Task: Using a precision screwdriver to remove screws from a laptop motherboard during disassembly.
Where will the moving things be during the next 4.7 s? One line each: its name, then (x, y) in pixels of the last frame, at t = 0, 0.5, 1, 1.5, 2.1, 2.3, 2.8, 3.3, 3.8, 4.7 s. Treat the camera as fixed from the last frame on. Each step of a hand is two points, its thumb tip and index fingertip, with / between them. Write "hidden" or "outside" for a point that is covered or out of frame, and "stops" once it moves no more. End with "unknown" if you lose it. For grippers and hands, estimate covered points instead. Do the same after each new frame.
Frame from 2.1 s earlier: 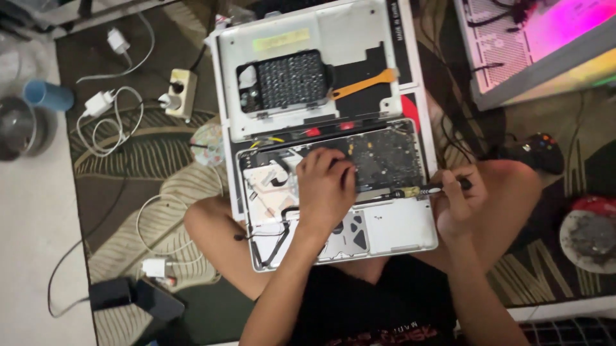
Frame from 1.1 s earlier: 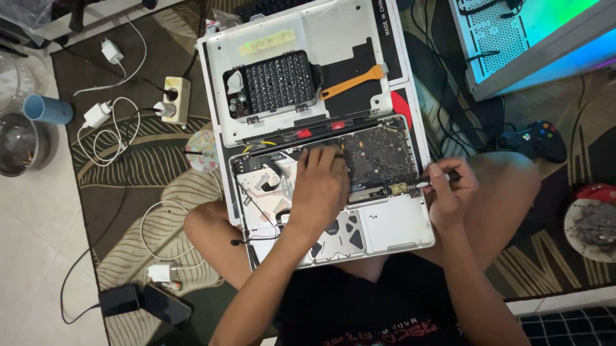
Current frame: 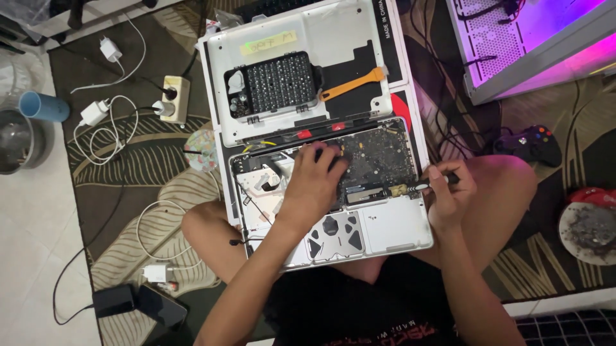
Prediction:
precision screwdriver with yellowish band: (405, 189) (405, 184) (404, 185) (404, 188) (407, 186) (407, 187) (406, 181) (384, 171) (378, 172) (359, 171)
left hand: (334, 186)/(346, 165) (334, 185)/(342, 161) (342, 191)/(338, 164) (344, 188)/(337, 163) (341, 184)/(340, 166) (345, 186)/(341, 166) (351, 182)/(347, 168) (349, 187)/(349, 174) (349, 186)/(349, 176) (338, 188)/(346, 179)
right hand: (435, 169)/(435, 175) (436, 165)/(434, 172) (434, 164)/(433, 172) (436, 166)/(435, 173) (438, 168)/(436, 175) (438, 167)/(436, 175) (437, 162)/(440, 167) (400, 151)/(410, 155) (396, 153)/(403, 157) (370, 172)/(368, 149)

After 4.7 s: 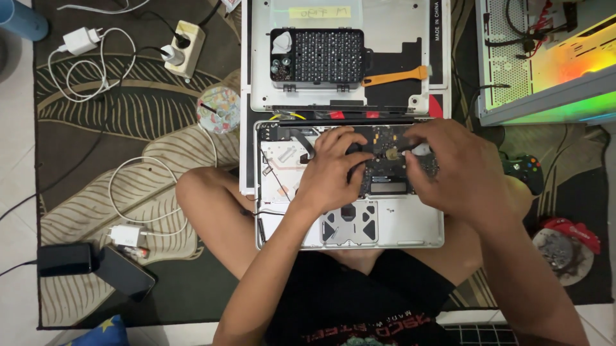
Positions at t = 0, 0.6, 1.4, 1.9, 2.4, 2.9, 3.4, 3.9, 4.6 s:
precision screwdriver with yellowish band: (398, 153) (402, 152) (399, 153) (392, 152) (394, 152) (425, 143) (423, 146) (423, 141) (441, 137)
left hand: (360, 169)/(369, 162) (366, 172)/(360, 175) (367, 173)/(369, 163) (372, 174)/(372, 160) (369, 172)/(369, 164) (366, 161)/(368, 160) (368, 159)/(365, 158) (370, 155)/(367, 152) (403, 205)/(393, 199)
right hand: (409, 156)/(415, 131) (414, 144)/(428, 137) (405, 150)/(420, 137) (403, 155)/(404, 138) (409, 156)/(411, 134) (453, 151)/(469, 131) (446, 142)/(457, 138) (447, 138)/(457, 139) (467, 136)/(477, 139)

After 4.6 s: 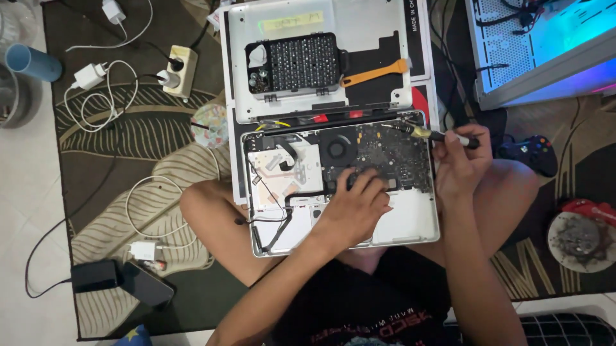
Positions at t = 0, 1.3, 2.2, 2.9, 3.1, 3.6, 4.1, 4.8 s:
precision screwdriver with yellowish band: (427, 134) (393, 161) (360, 168) (348, 173) (341, 174) (346, 166) (431, 158) (371, 143)
left hand: (391, 205)/(382, 200) (345, 180)/(356, 158) (317, 193)/(315, 166) (321, 190)/(326, 173) (321, 190)/(325, 174) (322, 190)/(324, 169) (344, 164)/(332, 135) (340, 159)/(330, 131)
right hand: (452, 131)/(463, 132) (409, 158)/(414, 149) (374, 157)/(380, 159) (350, 164)/(358, 157) (341, 167)/(348, 155) (359, 153)/(364, 144) (414, 121)/(417, 130) (371, 152)/(377, 138)

